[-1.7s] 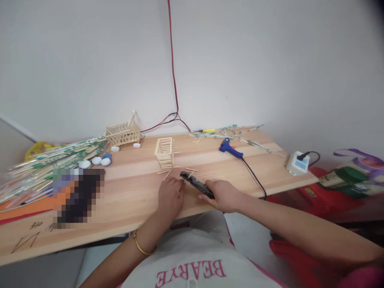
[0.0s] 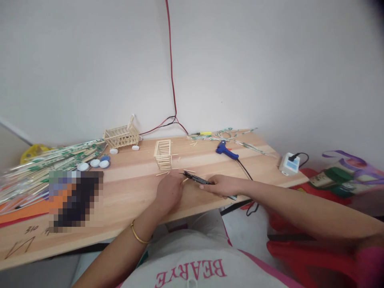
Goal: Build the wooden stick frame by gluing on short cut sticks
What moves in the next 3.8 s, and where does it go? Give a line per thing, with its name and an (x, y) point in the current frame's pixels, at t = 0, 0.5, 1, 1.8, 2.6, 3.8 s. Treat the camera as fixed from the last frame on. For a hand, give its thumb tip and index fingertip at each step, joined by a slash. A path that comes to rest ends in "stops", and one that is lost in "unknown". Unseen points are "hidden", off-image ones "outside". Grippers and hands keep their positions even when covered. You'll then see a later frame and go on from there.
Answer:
black cutting pliers: (197, 178) (207, 161) stops
short wooden stick: (166, 176) (166, 176) (166, 176) (170, 176) (178, 175) (174, 177)
left hand: (181, 182)/(182, 188) (184, 182)/(181, 188) (184, 187)/(185, 192) (166, 180)/(167, 181) (182, 190)/(180, 181) (174, 185)/(173, 180)
right hand: (200, 187)/(213, 194) (206, 166)/(213, 157) (187, 181)/(187, 184) (188, 177)/(184, 176) (187, 159)/(187, 159) (184, 174)/(181, 176)

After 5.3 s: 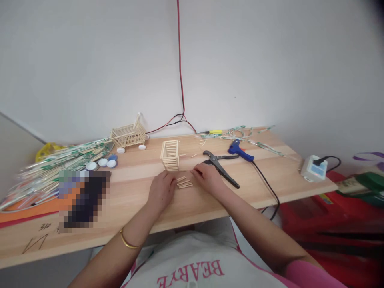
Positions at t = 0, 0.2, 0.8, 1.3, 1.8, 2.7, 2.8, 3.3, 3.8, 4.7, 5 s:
short wooden stick: (184, 172) (183, 173) (180, 165) (167, 140) (168, 141) stops
left hand: (174, 180)/(176, 181) (174, 180)/(177, 179) (172, 167)/(176, 167) (160, 142)/(163, 144) (161, 143)/(164, 145) (161, 143)/(164, 146) (161, 143)/(164, 146) (160, 143)/(163, 146) (160, 144)/(163, 145) (153, 141)/(154, 139) (154, 141)/(158, 142)
right hand: (193, 171)/(194, 175) (191, 176)/(189, 176) (188, 164)/(186, 167) (177, 141)/(175, 145) (177, 141)/(176, 145) (181, 142)/(178, 146) (180, 142)/(178, 146) (180, 143)/(177, 145) (180, 143)/(178, 145) (250, 150)/(250, 150) (242, 155)/(241, 151)

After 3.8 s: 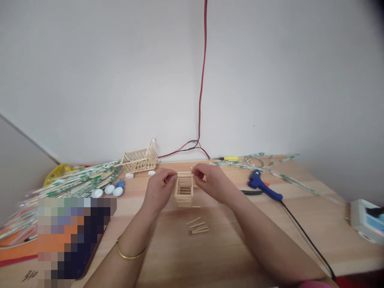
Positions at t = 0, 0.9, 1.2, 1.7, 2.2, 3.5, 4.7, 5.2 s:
blue hot glue gun: (262, 185) (262, 185) (259, 182) (284, 185) (300, 190) (284, 220) (289, 226) (289, 226)
clear and green plastic wrapper: hidden hidden hidden hidden (262, 173) (224, 143) hidden hidden
left hand: (175, 176)/(178, 177) (168, 174)/(168, 170) (170, 175)/(173, 175) (184, 175)/(187, 175) (206, 175)/(206, 171) (211, 137)/(217, 136) (190, 196)/(192, 191) (162, 174)/(160, 170)
right hand: (198, 176)/(195, 179) (280, 189)/(279, 188) (267, 191)/(265, 186) (279, 193)/(280, 189) (294, 197)/(286, 202) (287, 229)/(286, 217) unknown

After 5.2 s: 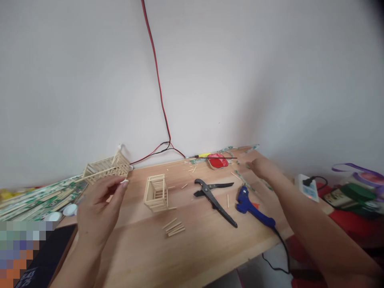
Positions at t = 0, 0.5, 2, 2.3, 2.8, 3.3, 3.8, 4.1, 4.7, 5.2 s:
wooden stick cart with white wheels: (107, 170) (107, 170) (107, 170) (107, 170) (107, 170) (98, 174) (100, 174) stops
left hand: (126, 183)/(125, 179) (110, 167)/(109, 166) (106, 155)/(105, 152) (124, 159)/(113, 152) (107, 149)/(116, 143) (114, 149)/(123, 146) (114, 149)/(119, 148) (119, 151)/(119, 153) (120, 153)/(117, 160) (119, 149)/(113, 158)

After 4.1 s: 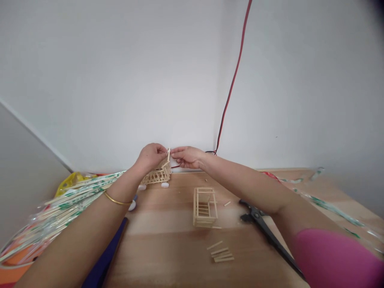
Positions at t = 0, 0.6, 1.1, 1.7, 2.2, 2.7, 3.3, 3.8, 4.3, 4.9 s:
small stick with white tip: hidden hidden hidden (171, 151) (165, 150) (171, 140) (232, 160) (305, 184) hidden hidden
left hand: (169, 154)/(167, 155) (169, 155)/(165, 161) (170, 152)/(164, 160) (171, 156)/(166, 160) (170, 157)/(164, 161) (169, 157)/(163, 162) (169, 157)/(163, 164) (168, 155)/(160, 164) (167, 157)/(160, 166) (168, 159)/(158, 168)
right hand: (171, 157)/(171, 153) (168, 156)/(168, 152) (168, 157)/(170, 156) (173, 151)/(178, 151) (164, 150)/(166, 150) (171, 139)/(173, 143) (232, 160)/(233, 160) (314, 179)/(307, 183) (258, 167)/(254, 171) (165, 156)/(167, 159)

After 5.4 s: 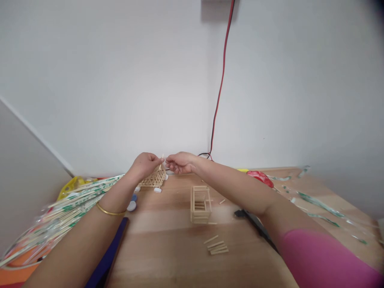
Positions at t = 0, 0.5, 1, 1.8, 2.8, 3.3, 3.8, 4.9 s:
blue hot glue gun: (316, 248) (316, 248) (316, 248) (316, 248) (316, 248) (310, 240) (299, 202) (188, 152)
wooden stick cart with white wheels: (152, 178) (152, 178) (153, 178) (154, 179) (164, 178) (164, 178) (164, 178) (162, 169)
thin wooden handle stick: (164, 161) (161, 163) (160, 166) (175, 168) (297, 194) hidden hidden (295, 195)
right hand: (163, 163)/(167, 164) (159, 168)/(161, 168) (160, 167)/(160, 169) (174, 167)/(176, 170) (293, 193)/(307, 207) (315, 243)/(320, 238) (308, 224)/(291, 208) (182, 156)/(181, 159)

